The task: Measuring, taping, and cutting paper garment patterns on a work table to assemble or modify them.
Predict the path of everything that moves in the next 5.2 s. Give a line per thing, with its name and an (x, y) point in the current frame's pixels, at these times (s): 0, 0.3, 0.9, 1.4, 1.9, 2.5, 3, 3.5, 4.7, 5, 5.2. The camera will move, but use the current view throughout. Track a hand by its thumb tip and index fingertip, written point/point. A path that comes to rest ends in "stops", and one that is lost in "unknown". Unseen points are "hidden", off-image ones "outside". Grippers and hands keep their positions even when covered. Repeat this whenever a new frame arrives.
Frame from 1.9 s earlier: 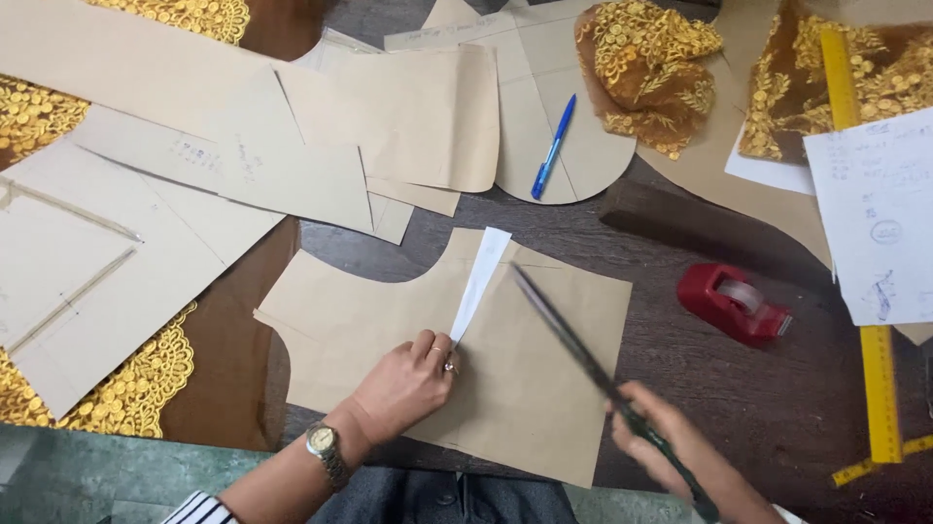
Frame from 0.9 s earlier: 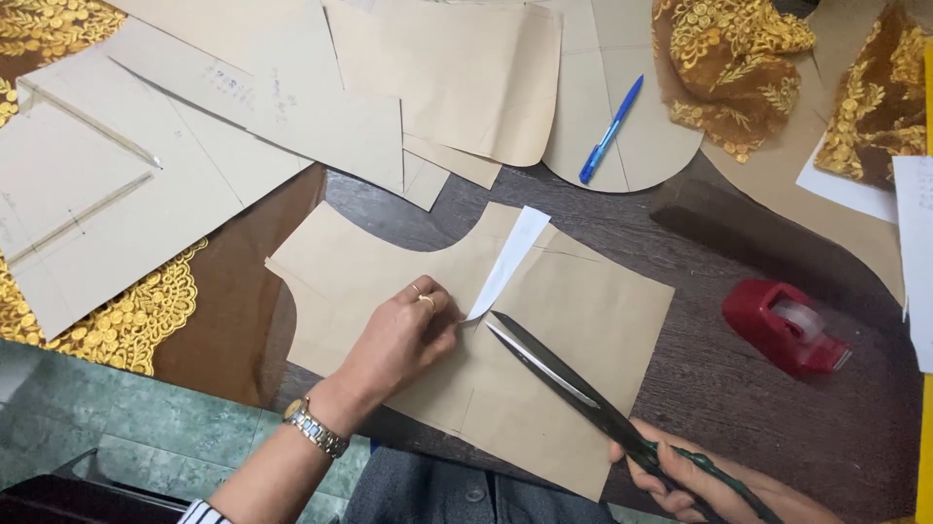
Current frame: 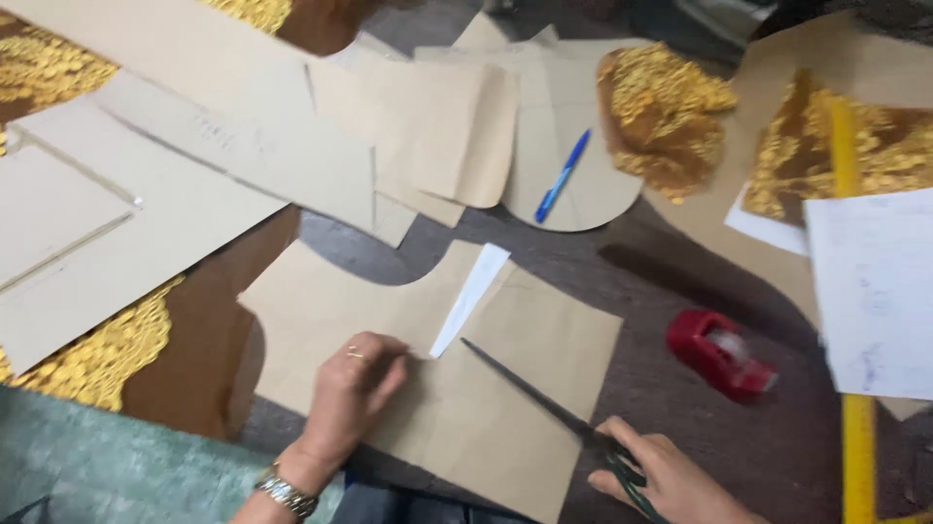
large green-handled scissors: (583, 432) (686, 426) (688, 396) (694, 414) stops
red tape dispenser: (720, 355) (720, 355) (720, 355) (720, 355) (722, 354) (726, 377) (735, 364) (696, 340) stops
small white paper scrap: (413, 357) (505, 335) (685, 361) (791, 484) hidden hidden hidden hidden hidden hidden hidden
piece of clear tape: hidden hidden hidden hidden hidden hidden (781, 409) (779, 418) (819, 399) (635, 351) (506, 321)
left hand: (403, 360)/(405, 352) (490, 336)/(494, 334) (674, 360)/(669, 365) (771, 439)/(761, 449) unknown
right hand: (586, 469)/(594, 459) (671, 466)/(691, 435) (707, 432)/(723, 395) (817, 332)/(799, 325) (763, 361)/(753, 358) (738, 367)/(737, 371) (824, 439)/(817, 449) (813, 450)/(811, 446) (857, 426)/(855, 415) (685, 351)/(677, 324) (552, 308)/(548, 303)

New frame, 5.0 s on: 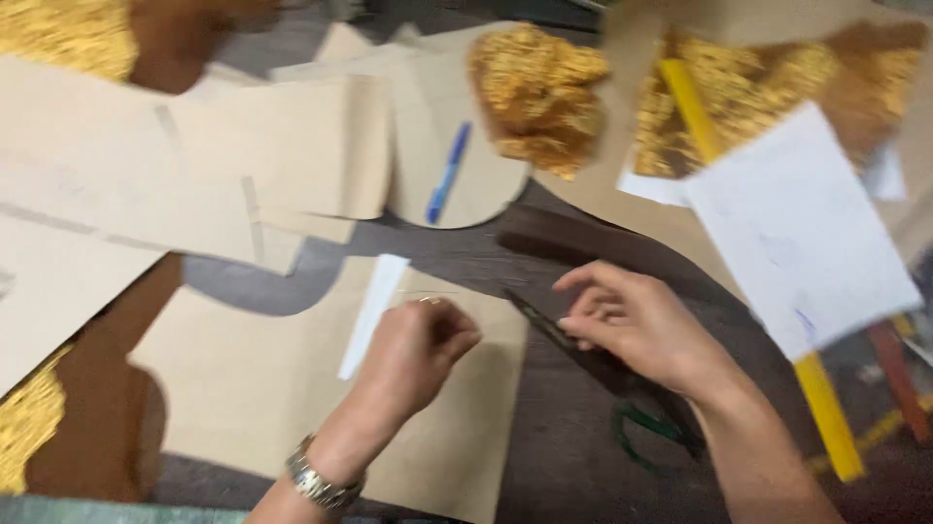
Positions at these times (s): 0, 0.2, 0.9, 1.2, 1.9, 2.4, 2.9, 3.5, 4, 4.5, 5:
red tape dispenser: (588, 309) (583, 310) (562, 313) (551, 314) (551, 314) (551, 314) (551, 314) (621, 349) (620, 342) (611, 335) (611, 335)
piece of clear tape: (520, 332) (389, 326) (342, 337) (346, 330) (351, 328) (358, 315) hidden hidden hidden hidden hidden
piece of clear tape: hidden hidden hidden hidden hidden hidden hidden hidden (655, 367) (655, 381) (452, 412)
left hand: (478, 338)/(471, 337) (360, 360)/(350, 342) (329, 374)/(310, 359) (328, 372)/(315, 360) (335, 371)/(326, 367) (335, 372)/(358, 321) (404, 365)/(412, 318) (592, 350)/(616, 317) (588, 350)/(614, 314) (647, 376)/(627, 327) (431, 421)/(423, 434)
right hand: (563, 324)/(556, 298) (428, 305)/(425, 301) (359, 300)/(337, 275) (365, 289)/(350, 274) (370, 294)/(357, 279) (370, 291)/(378, 263) (527, 247)/(527, 254) (632, 342)/(643, 348) (672, 380)/(674, 384) (671, 393)/(674, 399) (475, 407)/(475, 405)

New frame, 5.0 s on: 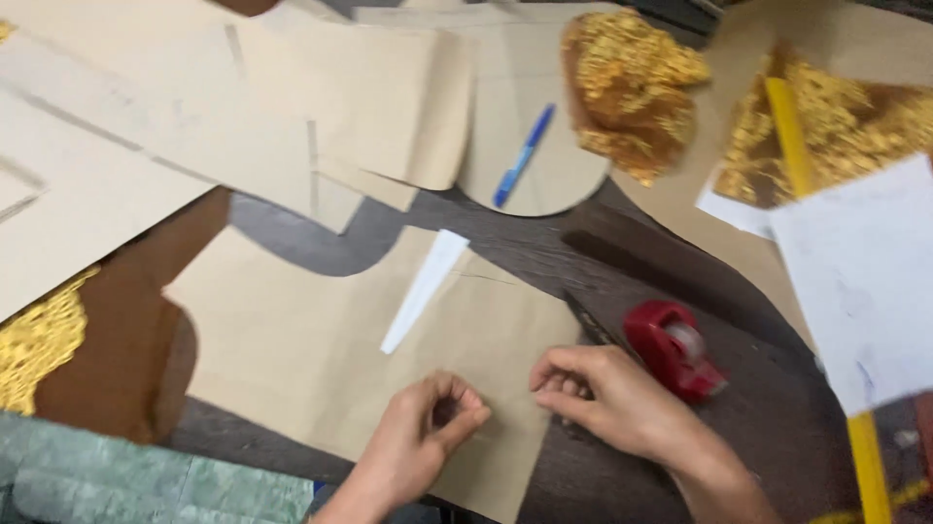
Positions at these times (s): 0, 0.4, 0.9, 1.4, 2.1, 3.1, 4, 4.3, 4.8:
red tape dispenser: (674, 351) (674, 351) (674, 351) (674, 351) (674, 351) (674, 351) (669, 358) (677, 362) (650, 346)
piece of clear tape: (510, 403) (413, 390) (398, 342) (394, 341) (396, 341) hidden hidden hidden hidden
piece of clear tape: hidden hidden hidden hidden hidden hidden (717, 402) (740, 395) (604, 386)
left hand: (487, 408)/(477, 420) (389, 404)/(388, 411) (378, 361)/(367, 354) (373, 367)/(377, 370) (372, 366)/(366, 363) (384, 388)/(403, 339) (636, 362)/(678, 322) (652, 367)/(689, 323) (592, 378)/(584, 368)
right hand: (534, 402)/(536, 400) (433, 373)/(439, 373) (414, 318)/(403, 299) (413, 316)/(413, 305) (417, 317)/(417, 304) (492, 297)/(498, 292) (734, 419)/(741, 435) (770, 413)/(769, 427) (616, 401)/(640, 409)

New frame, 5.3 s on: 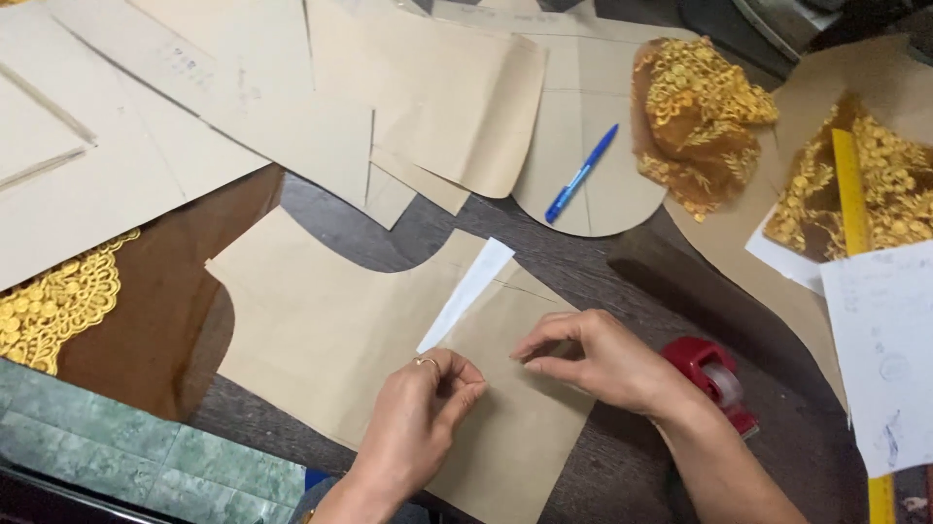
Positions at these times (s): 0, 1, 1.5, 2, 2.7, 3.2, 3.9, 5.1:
piece of clear tape: (504, 373) (481, 380) (490, 364) (489, 355) (501, 273) (497, 280) (495, 282) (509, 273)
left hand: (480, 386)/(477, 394) (471, 386)/(470, 390) (459, 383)/(456, 384) (461, 363)/(458, 368) (483, 292)/(471, 285) (475, 299)/(462, 283) (474, 300)/(464, 290) (475, 318)/(502, 280)
right hand: (525, 372)/(514, 364) (532, 300)/(481, 366) (518, 351)/(511, 351) (514, 347)/(521, 334) (530, 262)/(527, 227) (523, 262)/(521, 243) (515, 264)/(517, 248) (523, 263)/(541, 255)

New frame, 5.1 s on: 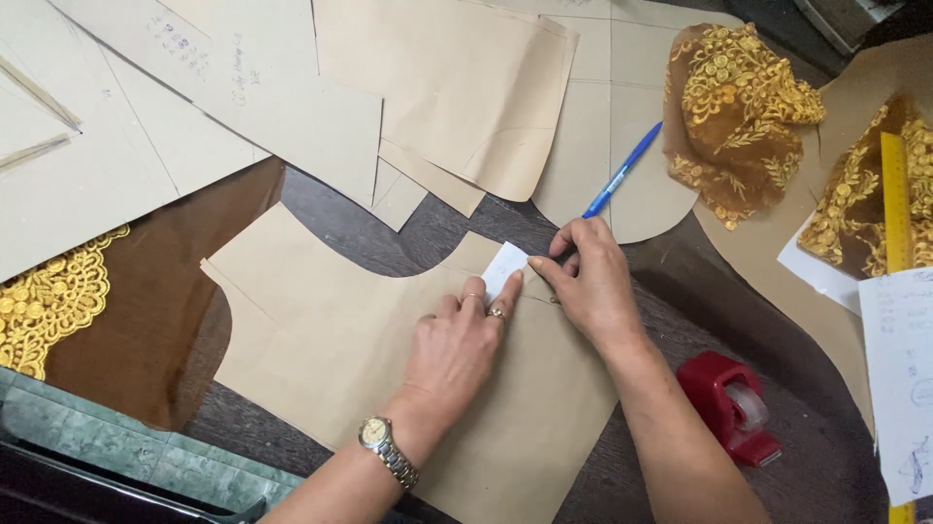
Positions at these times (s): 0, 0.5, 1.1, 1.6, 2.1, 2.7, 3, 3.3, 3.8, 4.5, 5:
brown paper bodice pattern piece: (414, 358) (414, 358) (434, 377) (446, 383) (432, 386) (445, 384) (455, 344) (460, 350) stops
tapered white paper strip: (497, 274) (497, 274) (515, 326) (544, 353) (514, 353) (528, 350) (549, 328) (566, 355) stops
left hand: (484, 320)/(514, 280) (477, 349)/(498, 295) (428, 390)/(458, 337) (443, 397)/(474, 365) (358, 326)/(286, 263) (352, 337)/(346, 336) (416, 363)/(456, 353) (371, 241)/(465, 193) (677, 432)/(746, 389) (711, 426)/(747, 392) (773, 485)/(751, 408)
right hand: (537, 263)/(556, 255) (534, 278)/(539, 283) (579, 333)/(581, 317) (842, 411)/(816, 411) (782, 435)/(759, 424) (763, 434)/(753, 426) (763, 433)/(754, 429) (760, 434)/(753, 431) (769, 427)/(756, 430) (773, 470)/(765, 471) (756, 462)/(757, 465)

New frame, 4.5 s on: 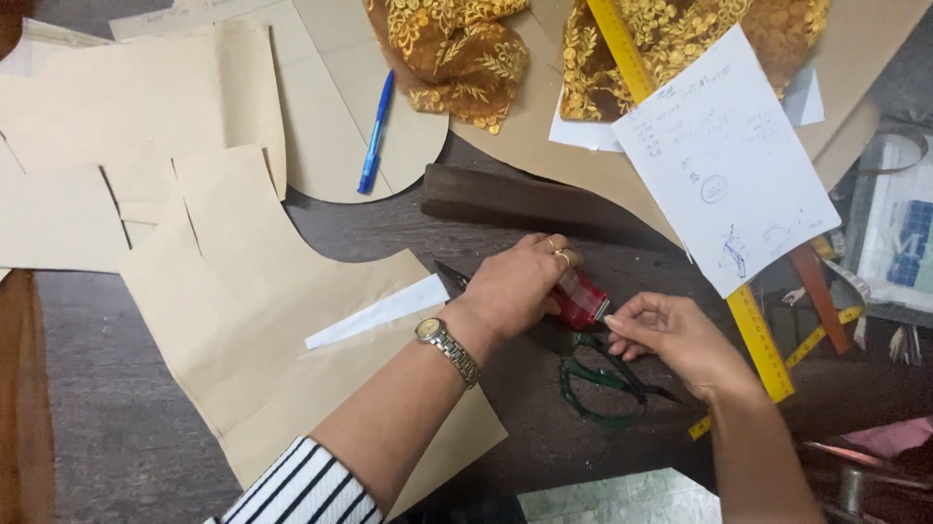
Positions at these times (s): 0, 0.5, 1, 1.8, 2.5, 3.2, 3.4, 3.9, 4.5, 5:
red tape dispenser: (574, 297) (545, 288) stops
piece of clear tape: (602, 316) (564, 329) (389, 365) (380, 374) (435, 292) (390, 272) (390, 290) (392, 301) stops
left hand: (552, 313)/(567, 268) (554, 339)/(529, 283) (386, 365)/(380, 383) (368, 377)/(369, 387) (364, 418)/(361, 388) (380, 281)/(377, 290) (369, 294)/(370, 307) (374, 310)/(376, 318) (375, 307)/(373, 318) (383, 311)/(374, 321)
right hand: (615, 323)/(615, 327) (566, 325)/(570, 327) (395, 369)/(398, 348) (389, 375)/(397, 371) (441, 296)/(454, 307) (401, 279)/(406, 274) (405, 290)/(408, 288) (411, 296)/(412, 300) stops

